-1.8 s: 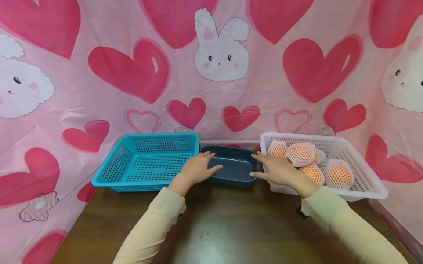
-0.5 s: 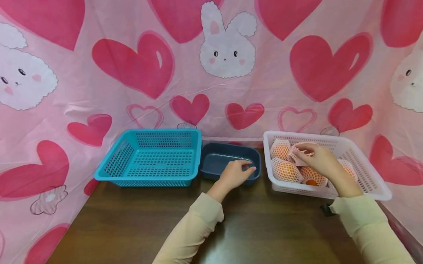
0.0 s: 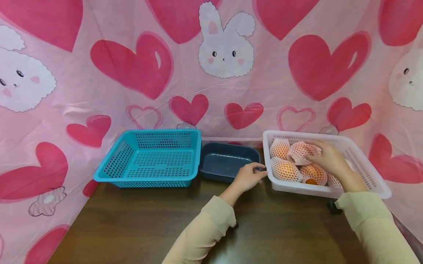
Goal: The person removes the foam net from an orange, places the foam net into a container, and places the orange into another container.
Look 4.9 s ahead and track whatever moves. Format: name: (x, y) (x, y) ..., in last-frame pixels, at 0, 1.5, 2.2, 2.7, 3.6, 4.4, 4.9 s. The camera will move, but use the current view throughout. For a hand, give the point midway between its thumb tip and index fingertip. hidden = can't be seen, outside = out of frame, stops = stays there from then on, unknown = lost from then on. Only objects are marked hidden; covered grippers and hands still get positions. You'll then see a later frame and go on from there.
orange: (303, 153) (296, 154) (298, 155) (296, 156) (283, 161) (263, 172) (252, 185)
white foam net: (301, 152) (296, 153) (298, 153) (298, 155) (285, 160) (266, 172) (254, 186)
left hand: (268, 172) (272, 172) (272, 172) (272, 172) (269, 171) (261, 187) (248, 196)
right hand: (306, 150) (295, 154) (299, 155) (296, 156) (282, 162) (261, 174) (250, 186)

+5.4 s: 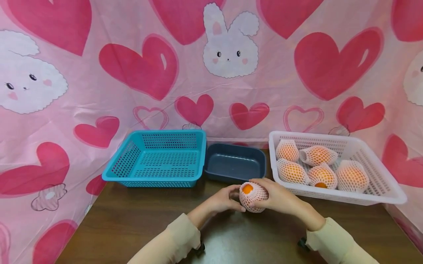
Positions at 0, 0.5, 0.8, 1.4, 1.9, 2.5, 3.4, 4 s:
orange: (252, 197) (247, 199) (248, 200) (249, 202) (249, 203) (249, 206) stops
white foam net: (254, 197) (249, 200) (250, 201) (250, 200) (249, 201) (249, 204) stops

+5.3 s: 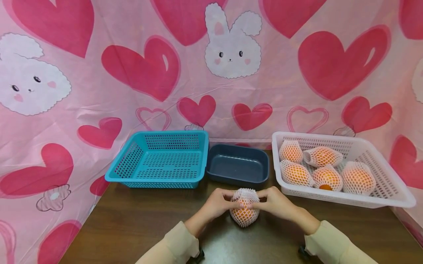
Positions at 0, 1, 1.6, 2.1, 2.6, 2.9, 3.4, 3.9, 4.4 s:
white foam net: (245, 205) (248, 202) (249, 205) (246, 200) (242, 199) (239, 198) (238, 195) (238, 192) (239, 174)
left hand: (244, 204) (246, 197) (245, 203) (240, 195) (240, 200) (238, 199) (238, 196) (243, 208) (243, 208)
right hand: (250, 208) (245, 201) (251, 209) (248, 206) (247, 209) (243, 210) (242, 199) (242, 193) (242, 174)

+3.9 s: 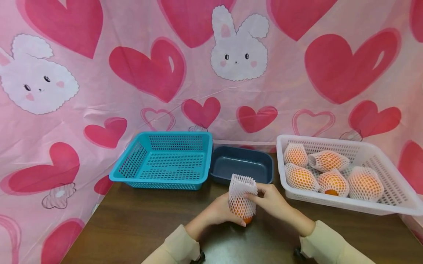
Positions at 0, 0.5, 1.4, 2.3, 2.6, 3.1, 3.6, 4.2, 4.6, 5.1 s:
orange: (243, 210) (242, 211) (242, 211) (243, 212) (242, 208) (240, 200) (228, 192) (200, 174) (179, 162) (165, 158)
white foam net: (242, 194) (243, 177) (236, 156) (236, 172) (234, 173) (234, 172) (236, 172) (247, 173) stops
left hand: (246, 211) (246, 211) (246, 212) (247, 211) (247, 208) (243, 200) (231, 189) (202, 170) (181, 158) (165, 156)
right hand: (245, 195) (246, 176) (244, 160) (240, 174) (238, 172) (236, 170) (233, 168) (219, 168) (211, 166) (208, 168)

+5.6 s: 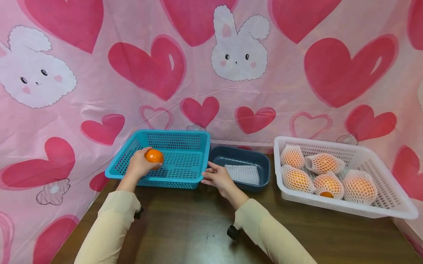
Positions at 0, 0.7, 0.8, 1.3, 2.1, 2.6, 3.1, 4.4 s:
orange: (154, 157) (142, 166) (142, 166) (141, 165) (134, 168) stops
left hand: (154, 156) (140, 167) (139, 168) (140, 168) (143, 155) (156, 149) (174, 149) (234, 171)
right hand: (204, 168) (205, 168) (205, 169) (204, 168) (205, 166) (210, 162) (223, 165) (281, 161)

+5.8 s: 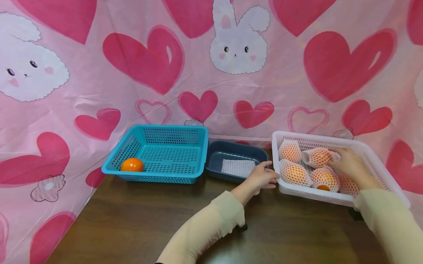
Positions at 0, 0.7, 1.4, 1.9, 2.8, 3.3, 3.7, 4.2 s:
orange wrapped in foam net: (321, 157) (316, 156) (316, 158) (316, 155) (309, 148) (299, 156) stops
right hand: (332, 157) (322, 157) (326, 159) (321, 157) (312, 150) (301, 158) (297, 158) (298, 155)

